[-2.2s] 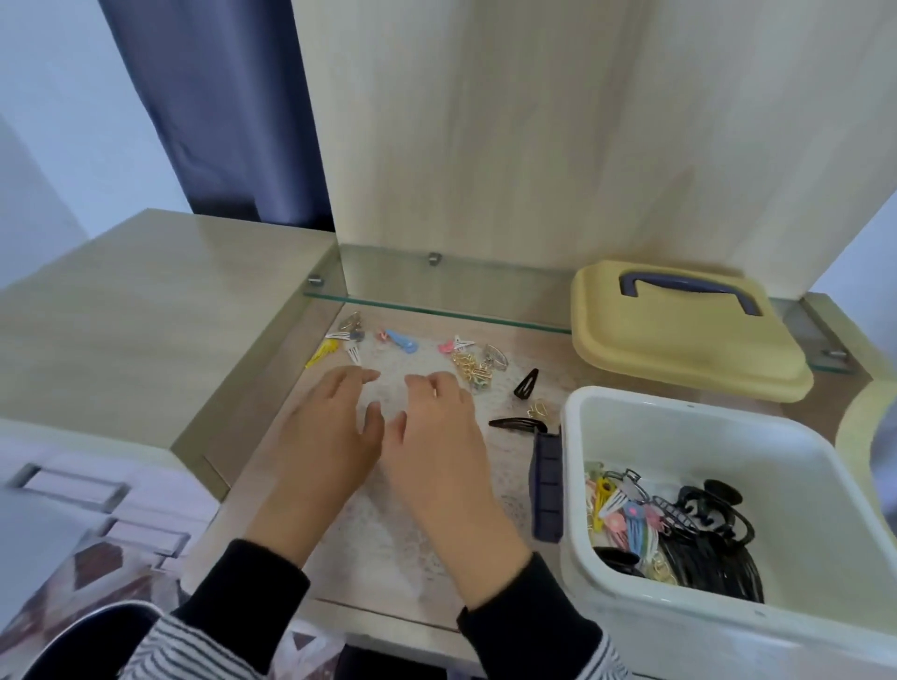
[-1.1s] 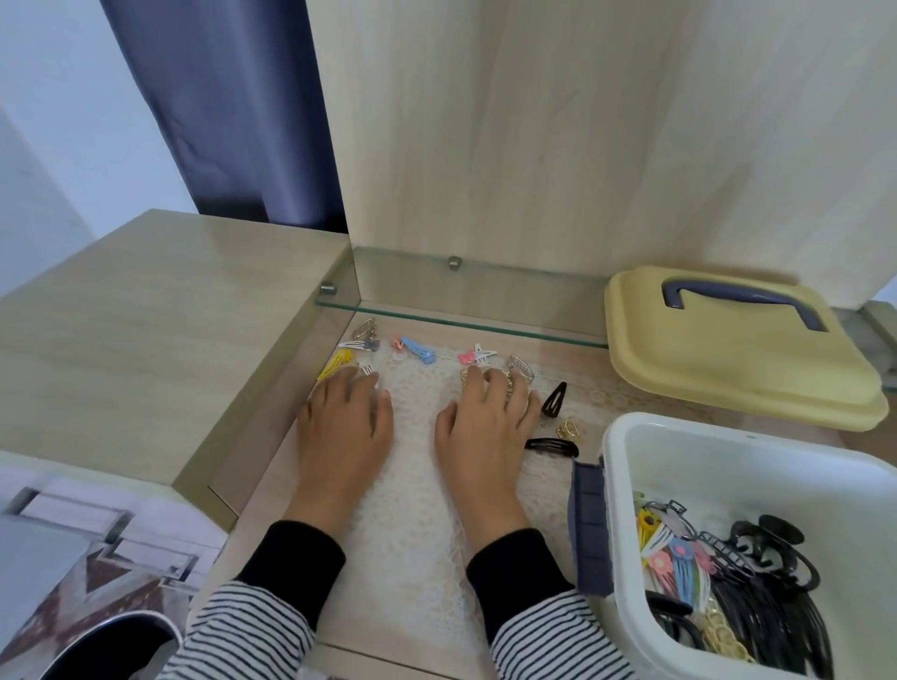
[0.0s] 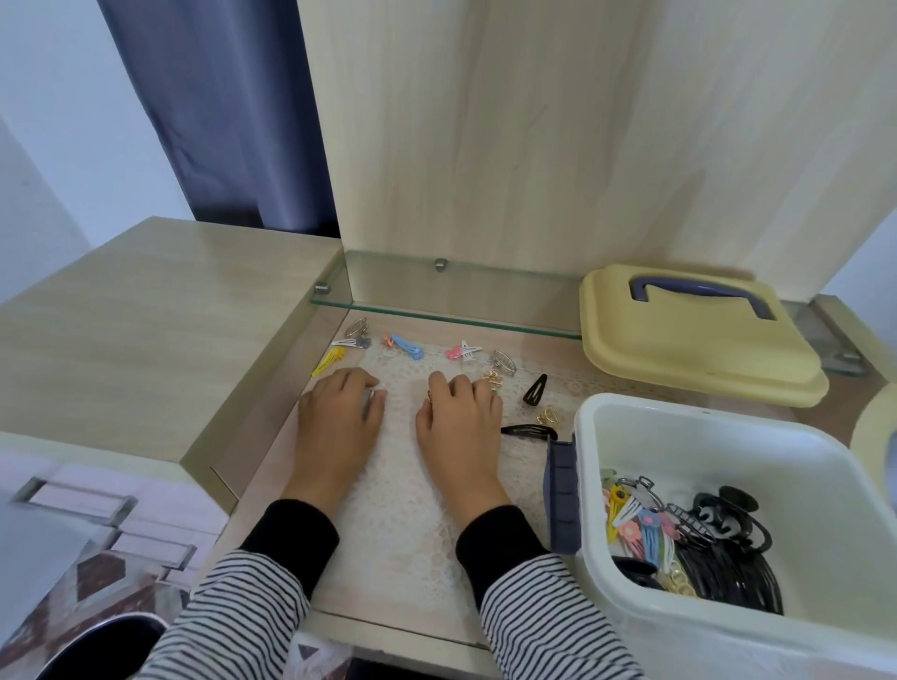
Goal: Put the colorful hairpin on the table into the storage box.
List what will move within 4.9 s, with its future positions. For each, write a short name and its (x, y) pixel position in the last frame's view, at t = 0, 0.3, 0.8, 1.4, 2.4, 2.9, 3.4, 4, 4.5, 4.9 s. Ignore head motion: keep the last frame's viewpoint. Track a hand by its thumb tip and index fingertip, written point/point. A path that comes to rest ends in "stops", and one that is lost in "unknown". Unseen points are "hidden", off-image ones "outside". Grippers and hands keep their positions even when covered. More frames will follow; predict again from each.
white snap hair clip: (374, 393) (379, 394) (537, 350) (667, 490) hidden hidden (637, 525) stops
gold openwork claw clip: (492, 380) (527, 377) (613, 371) (702, 488) (667, 481) (674, 494) stops
left hand: (378, 395)/(373, 389) (377, 396)/(376, 395) (541, 332)/(540, 306) (678, 461)/(680, 443) (639, 481)/(637, 468) (651, 491)/(640, 475) (689, 386)/(688, 377) (420, 385)/(420, 359) (379, 414)/(348, 380) (378, 387)/(346, 354)
right hand: (433, 414)/(436, 402) (432, 421)/(424, 396) (616, 365)/(611, 354) (703, 475)/(693, 459) (700, 462)/(675, 465) (699, 466)/(671, 455) (706, 414)/(685, 401) (457, 396)/(456, 370) (434, 468)/(443, 419) (445, 423)/(479, 383)

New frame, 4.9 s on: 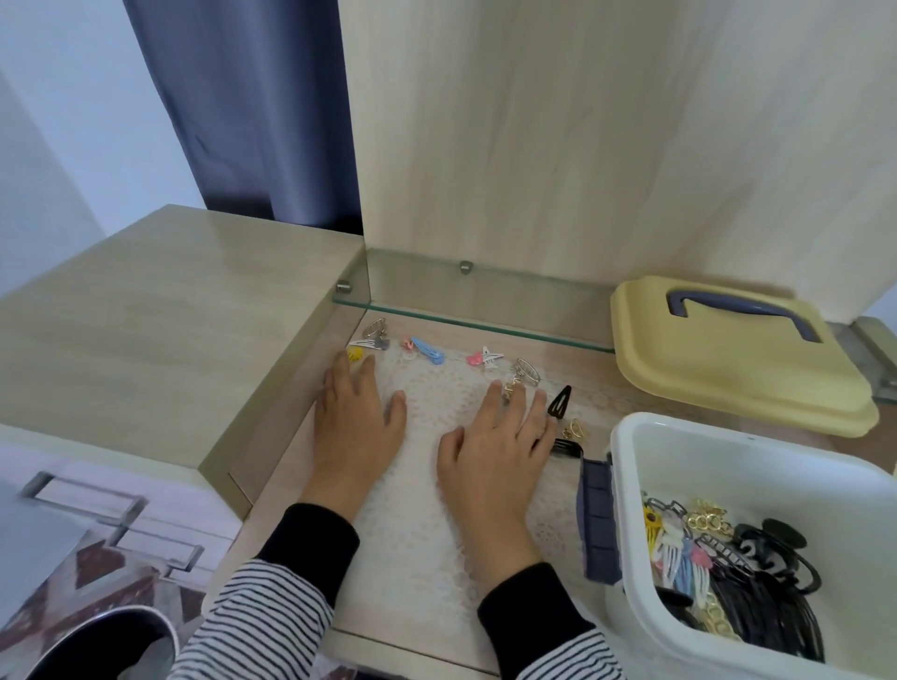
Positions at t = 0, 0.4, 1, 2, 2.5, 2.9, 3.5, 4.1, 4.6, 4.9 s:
yellow sunflower snap clip: (355, 355) (359, 366) (366, 384) (763, 507) (710, 552) (683, 569) (683, 558) stops
small green and gold claw clip: (506, 397) hidden hidden (783, 435) (770, 504) (700, 517) (711, 511) stops
left hand: (398, 391)/(365, 355) (386, 395)/(365, 363) (371, 386)/(373, 376) (768, 504)/(770, 487) (713, 528)/(702, 514) (695, 530)/(683, 518) (746, 420)/(745, 418) (447, 386)/(457, 360) (407, 430)/(396, 392) (422, 399)/(412, 358)
right hand: (468, 433)/(503, 392) (467, 439)/(502, 397) (467, 458)/(464, 442) (808, 439)/(795, 429) (756, 506)/(734, 502) (734, 500)/(707, 506) (755, 469)/(717, 449) (517, 398)/(506, 355) (472, 459)/(480, 415) (477, 426)/(497, 385)

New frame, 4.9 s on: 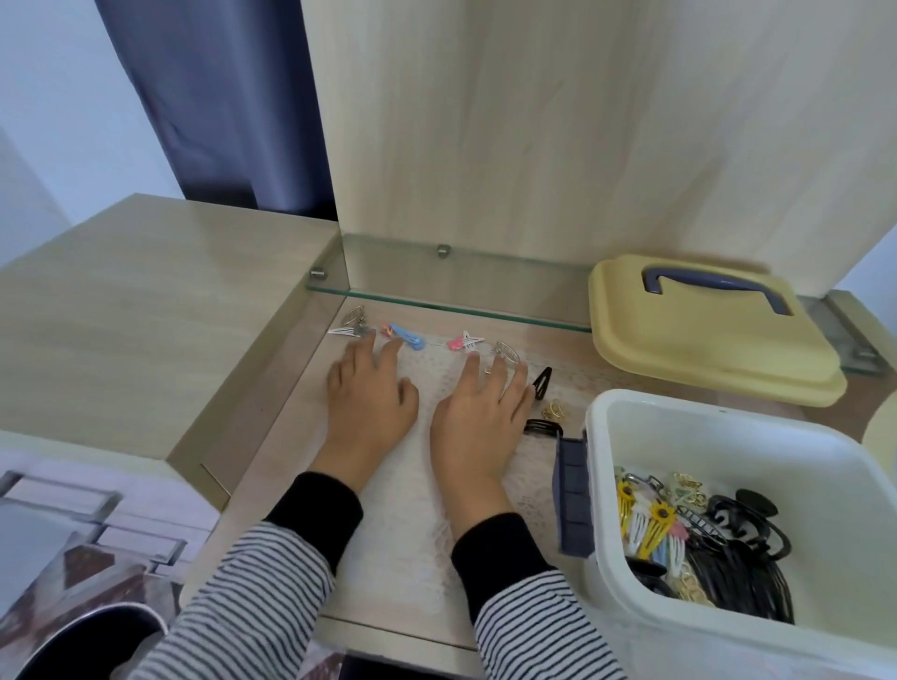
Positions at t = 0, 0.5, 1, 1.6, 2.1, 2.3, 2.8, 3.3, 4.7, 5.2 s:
small gold claw clip: (489, 369) hidden hidden (461, 345) (720, 390) (754, 457) (734, 466) (677, 486) (685, 484) (685, 484)
blue flower snap clip: (408, 336) (418, 349) (420, 343) (458, 264) (704, 376) (721, 447) (674, 513) (668, 515) stops
left hand: (402, 385)/(391, 345) (408, 358)/(412, 348) (420, 344)/(424, 340) (449, 244)/(458, 234) (703, 352)/(711, 353) (737, 431)/(733, 427) (660, 472)/(674, 483) (657, 470)/(664, 478) (423, 397)/(418, 370) (394, 415)/(375, 377)
right hand: (458, 411)/(477, 369) (463, 406)/(481, 371) (476, 415)/(473, 397) (471, 371)/(473, 351) (712, 407)/(737, 397) (746, 457)/(757, 453) (728, 475)/(708, 470) (714, 480)/(684, 490) (468, 393)/(461, 360) (453, 436)/(478, 389)

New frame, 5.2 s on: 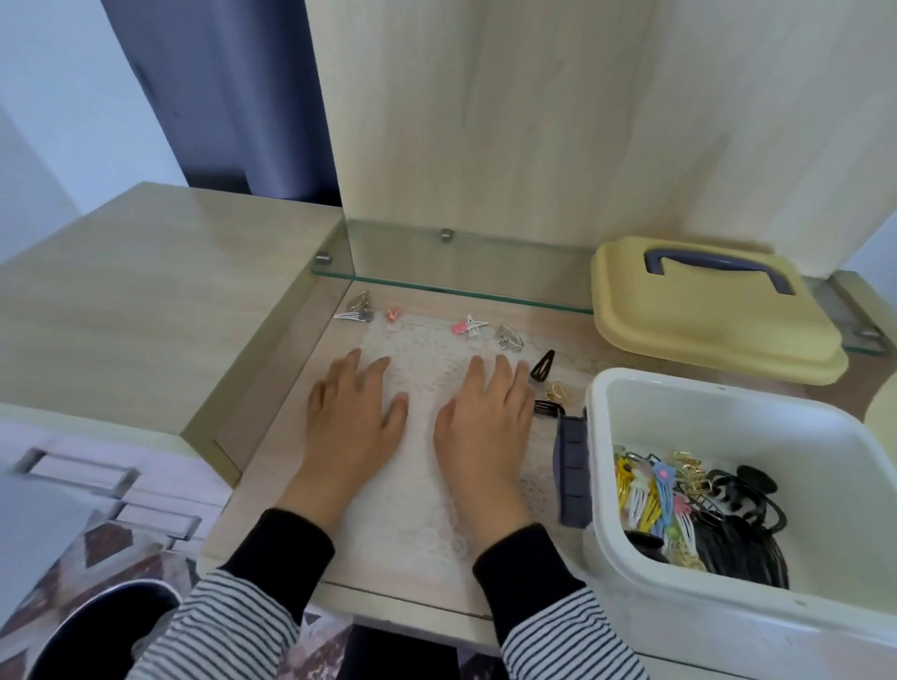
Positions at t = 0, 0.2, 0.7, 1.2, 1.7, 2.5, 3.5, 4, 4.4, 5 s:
white snap clip with gray star: (355, 315) (355, 315) hidden hidden hidden (367, 331) (720, 422) (673, 447) (650, 490) (649, 499)
black snap hair clip: (542, 366) (542, 366) (536, 360) (512, 360) (478, 364) (446, 366) (763, 443) (775, 539) (757, 547) (758, 554)
left hand: (398, 396)/(379, 360) (398, 371)/(372, 337) (390, 342)/(365, 317) (386, 342)/(363, 312) (352, 327)/(356, 321) (382, 324)/(390, 317) (733, 404)/(717, 386) (689, 470)/(695, 466) (663, 459)/(670, 459) (657, 453)/(676, 451)
right hand: (456, 416)/(481, 370) (468, 387)/(508, 352) (469, 383)/(508, 366) (476, 387)/(497, 373) (476, 387)/(500, 367) (451, 415)/(444, 402) (787, 419)/(761, 431) (761, 498)/(760, 521) (760, 512)/(746, 532) (761, 480)/(718, 494)

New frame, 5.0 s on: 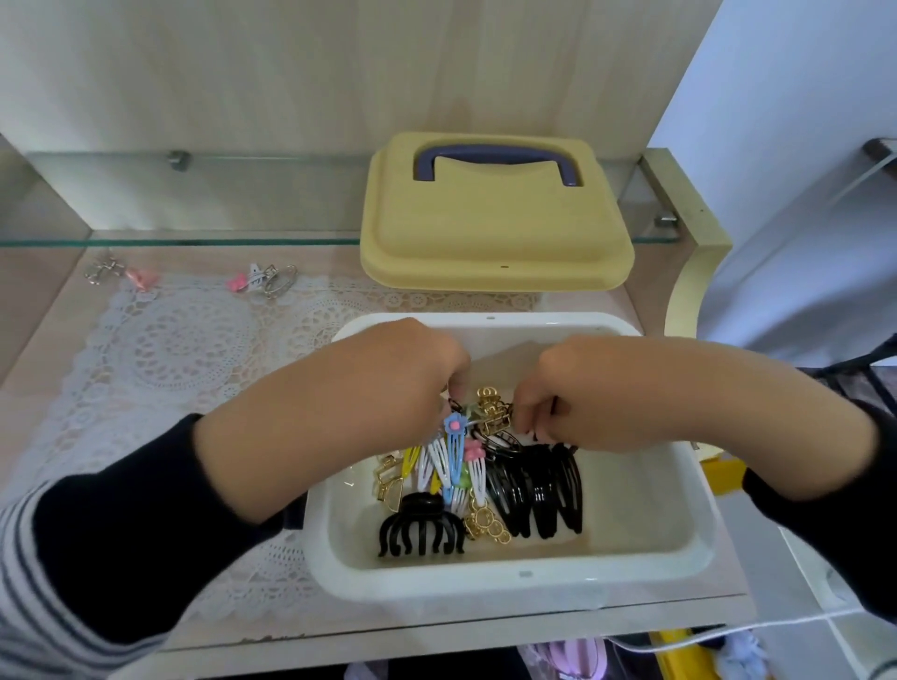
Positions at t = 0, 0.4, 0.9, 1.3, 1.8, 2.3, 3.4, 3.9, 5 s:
white snap clip with pink star: (244, 282) (244, 282) (244, 282) (244, 282) (244, 282) (229, 297) (157, 319) outside (464, 437)
silver claw clip: (279, 280) (279, 280) (279, 280) (279, 280) (272, 288) (265, 295) (231, 312) (166, 284) (513, 393)
left hand: (441, 402)/(463, 395) (446, 324)/(468, 329) (106, 300)/(129, 280) (129, 395)/(101, 348) (172, 337)/(167, 287) (202, 307)/(223, 289) (161, 324)/(160, 312) outside (456, 409)/(486, 418)
right hand: (540, 413)/(504, 435) (484, 340)/(470, 341) (97, 326)/(110, 294) (149, 397)/(190, 356) (235, 329)/(273, 268) (258, 320)/(276, 303) (237, 339)/(242, 299) (163, 306)/(121, 272) (513, 402)/(499, 394)

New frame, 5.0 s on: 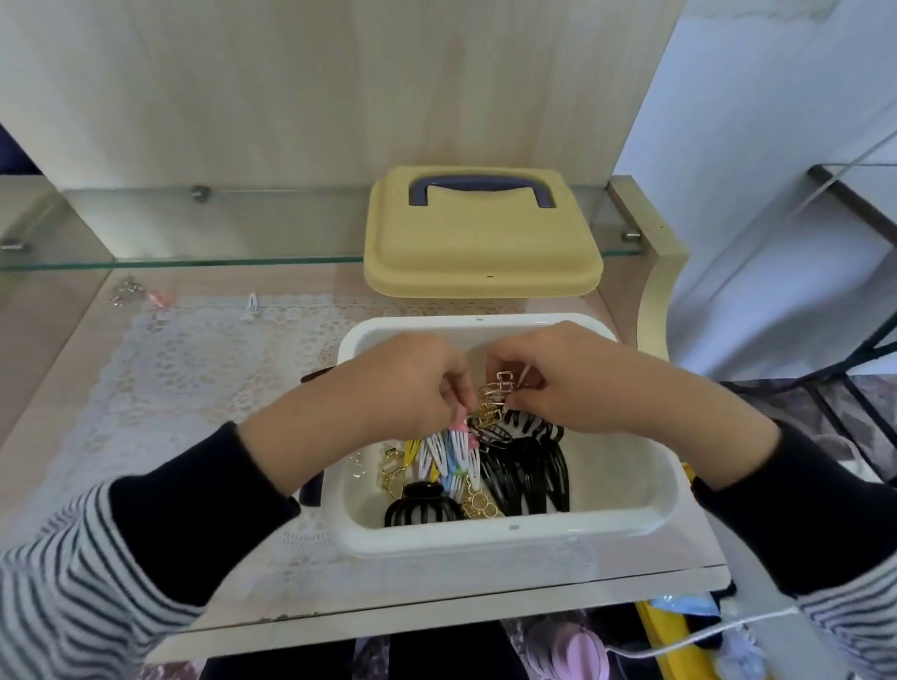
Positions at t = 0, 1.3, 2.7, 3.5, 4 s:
white snap clip with pink star: (460, 428) (468, 455) stops
left hand: (451, 402)/(478, 409) (454, 405)/(454, 383) (419, 346)/(433, 310) (135, 386)/(138, 358) (160, 359)/(140, 326)
right hand: (502, 393)/(489, 386) (584, 400)/(543, 395) (573, 326)/(556, 310) (148, 381)/(156, 336) (227, 358)/(235, 300)

